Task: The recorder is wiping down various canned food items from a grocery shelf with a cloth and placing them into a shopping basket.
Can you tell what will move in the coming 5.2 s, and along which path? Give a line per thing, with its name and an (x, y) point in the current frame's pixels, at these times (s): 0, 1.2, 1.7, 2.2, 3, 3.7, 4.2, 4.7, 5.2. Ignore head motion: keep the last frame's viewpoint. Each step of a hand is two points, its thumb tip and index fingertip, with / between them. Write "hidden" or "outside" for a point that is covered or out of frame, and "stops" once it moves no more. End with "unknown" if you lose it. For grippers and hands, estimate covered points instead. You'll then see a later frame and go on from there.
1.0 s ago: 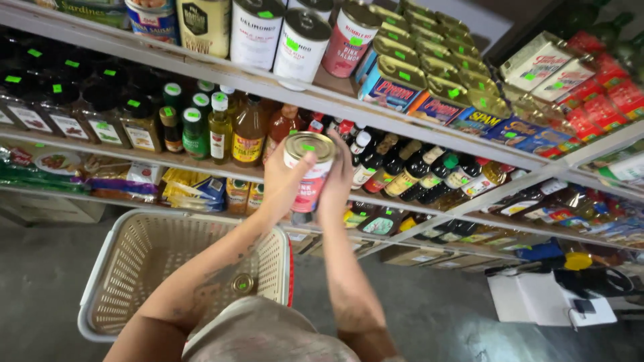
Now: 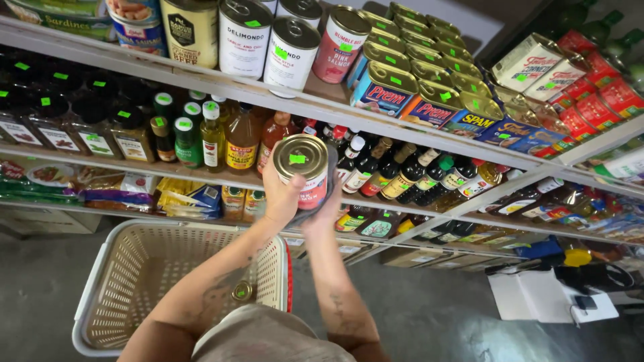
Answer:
pink salmon can: (303, 173) (291, 155) (289, 147) (300, 175) (290, 161) (362, 150) (347, 62) (340, 63) (341, 63)
gray cloth: (324, 191) (294, 171) (300, 176) (322, 182) (312, 187) (339, 193) (358, 94) (350, 96) (344, 109)
left hand: (308, 179)/(301, 145) (304, 152)/(291, 137) (252, 137)/(293, 146) (282, 143)/(292, 138) (273, 137)/(288, 136) (367, 198)/(359, 96) (345, 95)/(329, 32) (335, 91)/(320, 57) (328, 93)/(316, 63)
right hand: (341, 170)/(319, 162) (280, 197)/(280, 155) (283, 203)/(284, 179) (327, 157)/(323, 143) (310, 176)/(328, 162) (340, 161)/(383, 139) (341, 93)/(375, 68) (333, 101)/(364, 62) (333, 114)/(349, 97)

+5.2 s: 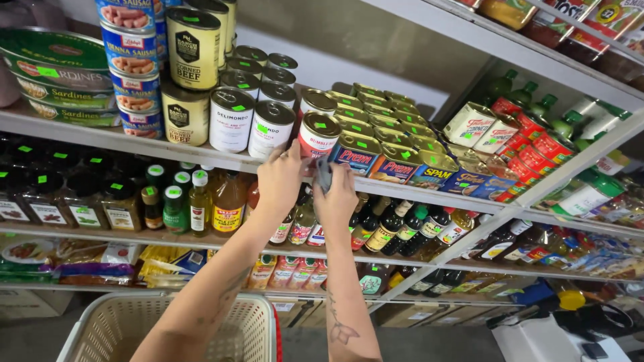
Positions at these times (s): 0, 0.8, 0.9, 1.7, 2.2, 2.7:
gray cloth: (323, 175) (313, 175) (313, 176) (317, 198) stops
left hand: (308, 163)/(296, 140) (303, 160)/(295, 139) (302, 160)/(294, 139) (292, 157)/(291, 133) (291, 159)/(293, 151) (290, 158)/(295, 153)
right hand: (314, 180)/(327, 165) (308, 186)/(321, 155) (307, 186)/(320, 154) (306, 180)/(317, 148) (309, 185)/(313, 147) (309, 186)/(309, 150)

